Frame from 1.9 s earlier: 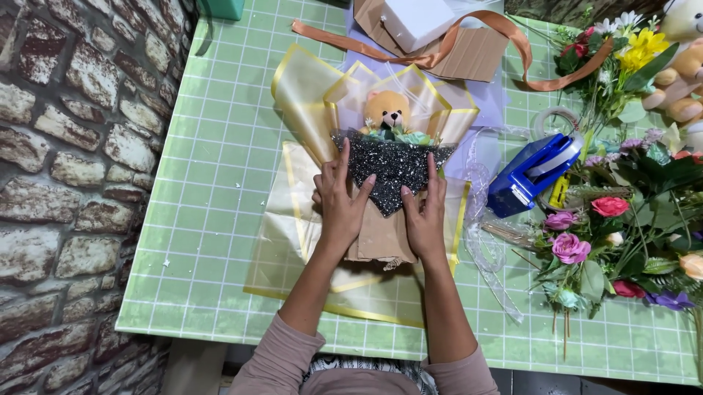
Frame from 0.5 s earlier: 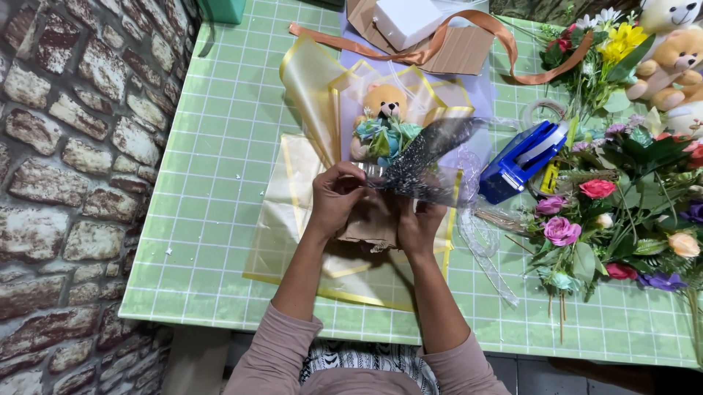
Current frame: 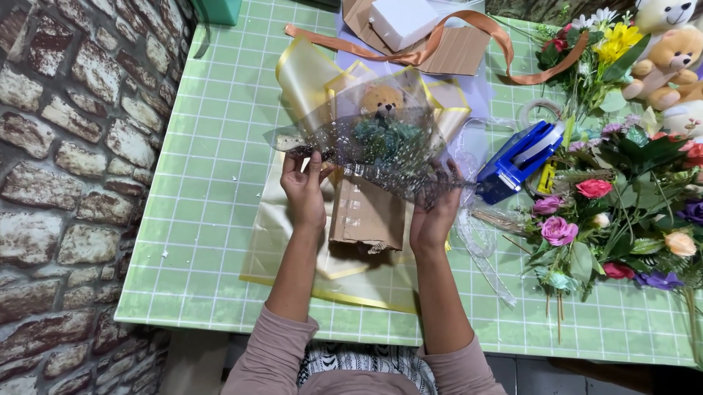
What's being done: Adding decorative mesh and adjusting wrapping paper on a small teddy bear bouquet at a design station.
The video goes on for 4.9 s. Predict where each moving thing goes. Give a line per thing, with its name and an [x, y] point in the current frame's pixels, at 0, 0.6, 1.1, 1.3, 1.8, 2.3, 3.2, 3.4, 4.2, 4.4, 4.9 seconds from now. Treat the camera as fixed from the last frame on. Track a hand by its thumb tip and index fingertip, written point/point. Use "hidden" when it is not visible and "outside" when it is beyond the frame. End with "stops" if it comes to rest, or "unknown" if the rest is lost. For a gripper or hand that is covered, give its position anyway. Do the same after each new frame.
black mesh with white speckles: [373, 148] [372, 166] [370, 170] [369, 170] [368, 178] [364, 190] [360, 200] [442, 160] [439, 144] [445, 150] [403, 156]
left hand: [322, 154]/[312, 148] [322, 157]/[297, 137] [279, 152]/[290, 147] [308, 160]/[291, 139] [308, 158]/[298, 150] [254, 148]/[283, 136] [313, 174]/[325, 145] [302, 165]/[330, 139] [401, 367]/[430, 361] [411, 234]/[407, 227] [394, 174]/[391, 170]
right hand: [445, 182]/[451, 164] [457, 180]/[455, 156] [484, 173]/[461, 159] [424, 180]/[447, 155] [425, 179]/[436, 169] [441, 183]/[438, 179] [391, 191]/[399, 184] [433, 177]/[434, 170] [431, 178]/[434, 176] [433, 181]/[436, 174] [415, 179]/[420, 167]

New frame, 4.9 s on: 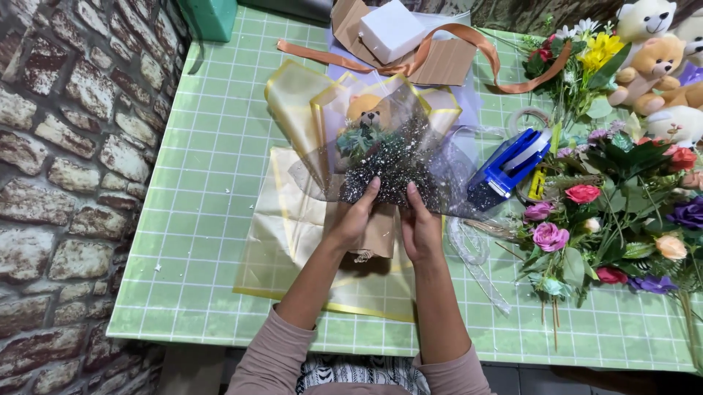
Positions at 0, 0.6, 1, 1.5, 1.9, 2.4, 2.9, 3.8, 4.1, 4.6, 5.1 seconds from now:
black mesh with white speckles: [393, 165] [377, 168] [390, 178] [376, 161] [378, 169] [388, 167] [385, 175] [396, 180] [406, 180] [419, 179] [421, 178]
left hand: [384, 183]/[382, 179] [384, 185]/[381, 191] [392, 197]/[396, 186] [383, 209]/[396, 189] [378, 211]/[398, 193] [370, 186]/[367, 175] [372, 189]/[367, 166] [390, 191]/[378, 168] [387, 189]/[391, 164] [374, 181]/[367, 175] [385, 190]/[379, 182]
right hand: [405, 187]/[410, 175] [399, 189]/[414, 174] [402, 187]/[402, 208] [410, 190]/[418, 163] [411, 189]/[409, 178] [414, 196]/[418, 182] [410, 195]/[410, 182] [390, 193]/[406, 176] [392, 195]/[402, 182] [410, 210]/[409, 204] [396, 194]/[405, 177]

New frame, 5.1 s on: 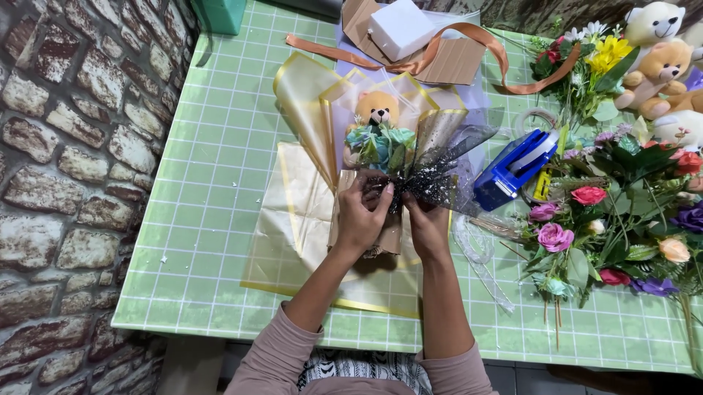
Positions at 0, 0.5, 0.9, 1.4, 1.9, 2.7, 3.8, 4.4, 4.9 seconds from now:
black mesh with white speckles: [428, 176] [402, 164] [400, 160] [399, 153] [402, 157] [398, 161] [385, 155] [380, 153] [376, 172]
left hand: [393, 186]/[387, 178] [394, 177]/[382, 201] [388, 183]/[376, 205] [399, 197]/[392, 194] [396, 193]/[392, 186] [391, 195]/[383, 186] [377, 175]/[327, 147] [349, 179]/[335, 167] [334, 166]/[321, 181]
right hand: [403, 191]/[412, 174] [409, 182]/[437, 160] [418, 184]/[449, 187] [398, 190]/[417, 169] [404, 189]/[412, 173] [405, 188]/[413, 187] [428, 190]/[441, 172] [416, 183]/[427, 176] [424, 184]/[425, 196]

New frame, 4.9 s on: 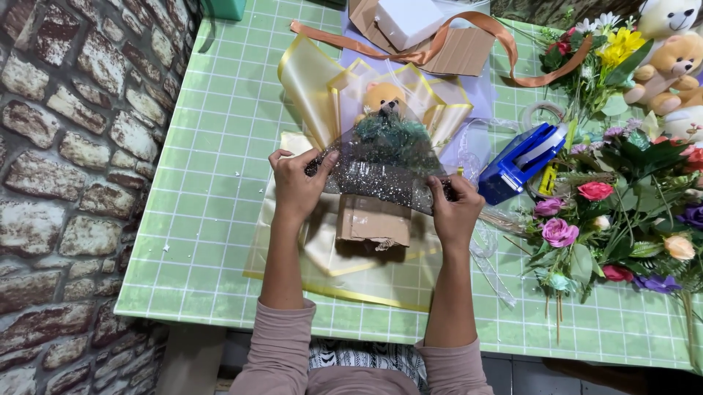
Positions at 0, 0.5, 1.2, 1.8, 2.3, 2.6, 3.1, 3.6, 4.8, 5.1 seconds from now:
black mesh with white speckles: [382, 162] [379, 170] [380, 151] [379, 148] [374, 146] [360, 148] [381, 155] [387, 159] [380, 153] [381, 159]
left hand: [340, 156]/[326, 170] [331, 162]/[317, 167] [362, 188]/[356, 195] [388, 186]/[381, 180] [371, 171]/[374, 211] [360, 175]/[372, 211] [372, 176]/[382, 212] [400, 183]/[394, 179] [401, 173]/[393, 209] [415, 175]/[399, 184]
right hand: [430, 176]/[430, 188] [419, 177]/[430, 185] [436, 172]/[442, 173] [433, 174]/[439, 180] [454, 178]/[478, 176] [414, 198]/[418, 212] [407, 184]/[409, 181] [428, 163]/[442, 167] [417, 175]/[429, 167] [416, 173]/[439, 165]

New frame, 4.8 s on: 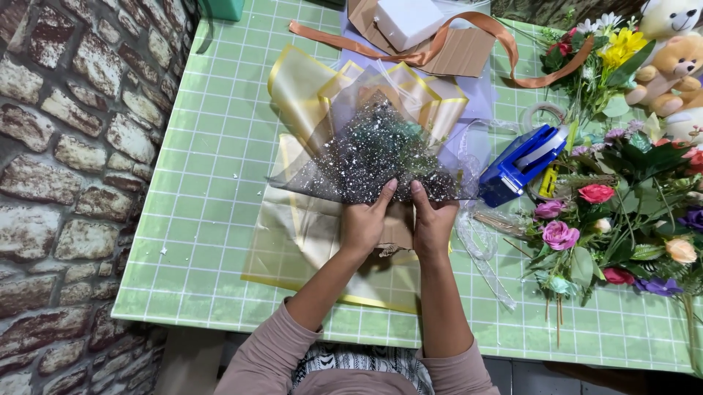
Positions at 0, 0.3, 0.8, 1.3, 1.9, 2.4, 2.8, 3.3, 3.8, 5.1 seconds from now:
black mesh with white speckles: [379, 156] [379, 162] [376, 172] [392, 187] [387, 188] [385, 164] [390, 174] [398, 177] [420, 168] [394, 154]
left hand: [400, 176]/[392, 212] [414, 179]/[398, 187] [415, 184]/[397, 188] [419, 195]/[409, 200] [404, 205]/[405, 197] [390, 188]/[374, 177] [383, 175]/[371, 165] [394, 192]/[394, 185] [392, 188]/[396, 168] [371, 175]/[355, 154]
right hand: [415, 178]/[428, 170] [415, 177]/[438, 168] [432, 173]/[442, 165] [440, 168]/[440, 174] [431, 181]/[439, 174] [425, 183]/[434, 169] [404, 197]/[417, 185] [398, 189]/[413, 177] [424, 184]/[439, 170] [427, 185]/[440, 172]

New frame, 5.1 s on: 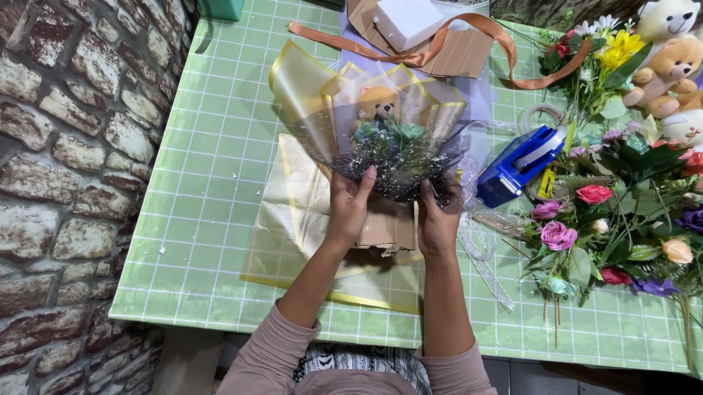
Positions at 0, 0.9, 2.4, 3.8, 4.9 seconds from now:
black mesh with white speckles: [393, 154] [364, 167] [373, 159] [399, 162] [410, 186]
left hand: [370, 175]/[354, 154] [386, 191]/[379, 197] [379, 175]/[369, 179] [393, 181]/[382, 168] [372, 197]/[332, 141]
right hand: [426, 185]/[439, 172] [441, 215]/[468, 156] [411, 189]/[422, 191] [421, 180]/[444, 168] [418, 185]/[418, 181]

